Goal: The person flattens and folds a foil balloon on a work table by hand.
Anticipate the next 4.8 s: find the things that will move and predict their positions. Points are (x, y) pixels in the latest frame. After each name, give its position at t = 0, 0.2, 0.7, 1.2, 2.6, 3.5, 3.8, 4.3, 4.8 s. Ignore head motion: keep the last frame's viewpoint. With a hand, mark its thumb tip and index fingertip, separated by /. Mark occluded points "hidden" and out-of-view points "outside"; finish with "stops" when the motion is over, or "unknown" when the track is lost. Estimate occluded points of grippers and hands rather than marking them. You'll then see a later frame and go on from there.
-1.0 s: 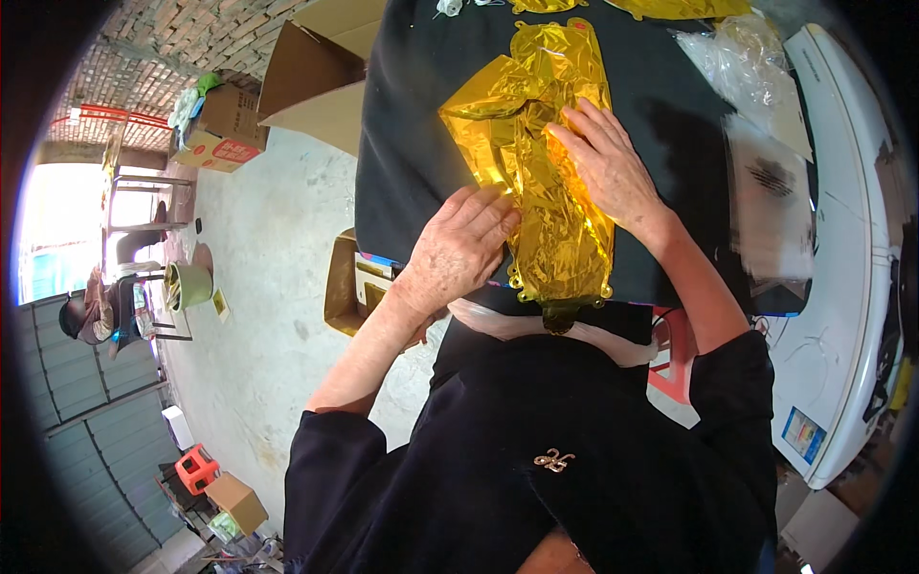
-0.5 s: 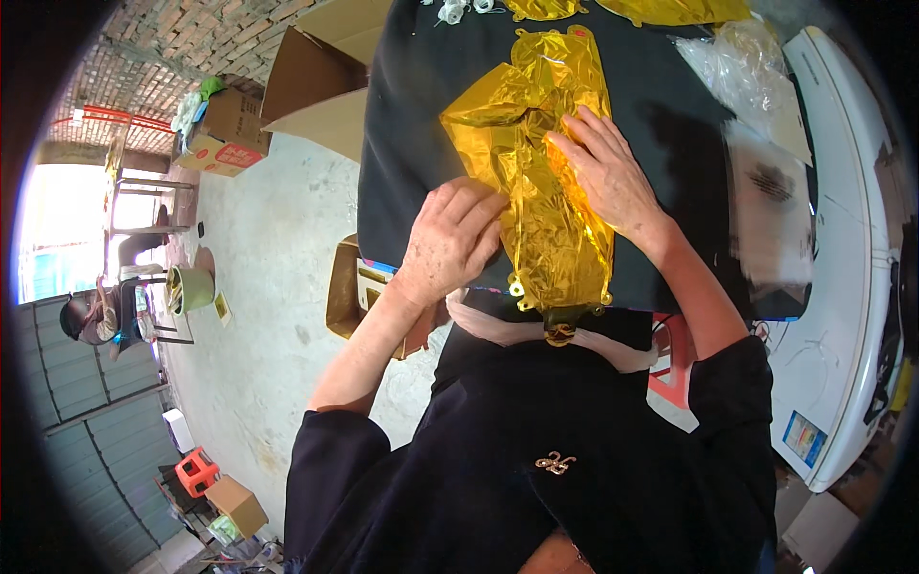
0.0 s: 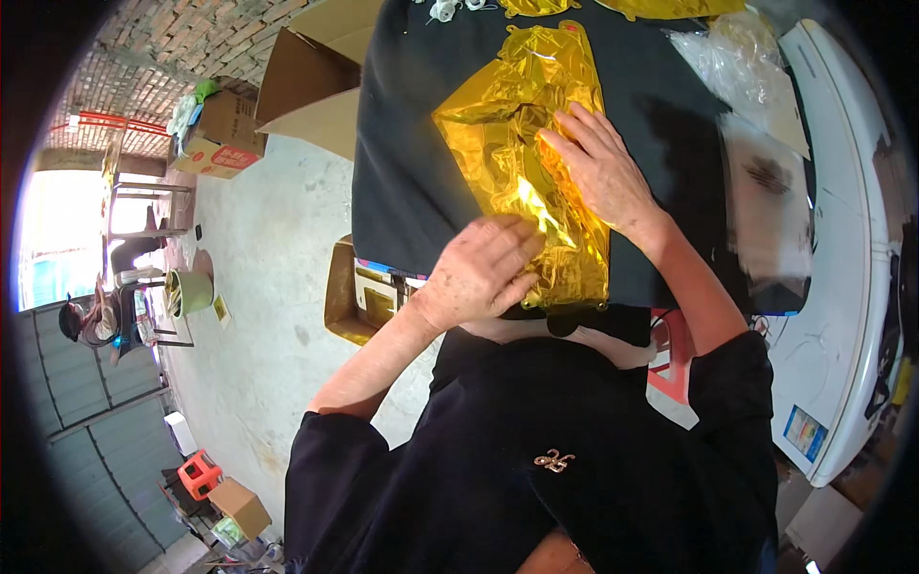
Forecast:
gold foil balloon: (543, 175) (539, 174) (541, 167) (547, 162) (554, 161) stops
left hand: (528, 275)/(539, 240) (482, 203)/(463, 163) (449, 102)/(439, 88) (543, 52)/(525, 79) (542, 154)/(521, 107) (551, 135)/(541, 95) (552, 139)/(546, 101) (543, 128)/(540, 91) (527, 113)/(520, 72)
right hand: (576, 161)/(547, 128) (575, 160)/(547, 128) (573, 165)/(547, 132) (565, 168)/(541, 137) (567, 168)/(550, 140) (571, 169)/(553, 146) (571, 171)/(554, 152) (572, 168)/(562, 145) (572, 168)/(566, 153)

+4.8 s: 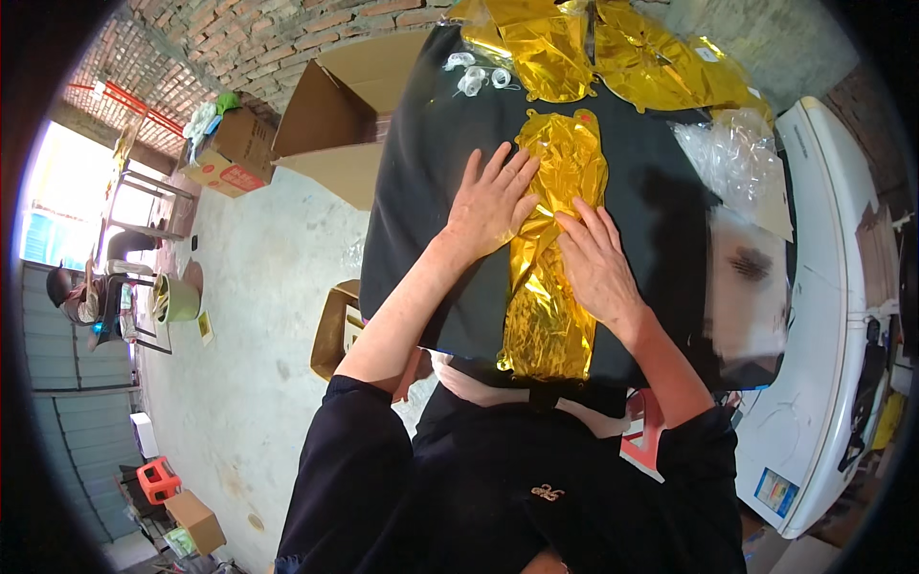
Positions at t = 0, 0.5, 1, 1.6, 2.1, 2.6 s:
left hand: (536, 199)/(534, 158) (549, 238)/(554, 194) (539, 296)/(547, 243) (563, 241)/(548, 196) (567, 247)/(555, 200) (569, 251)/(557, 201)
right hand: (570, 256)/(567, 241) (569, 251)/(570, 236) (567, 256)/(568, 239) (569, 257)/(568, 239) (584, 241)/(576, 229) (537, 181)/(532, 173)

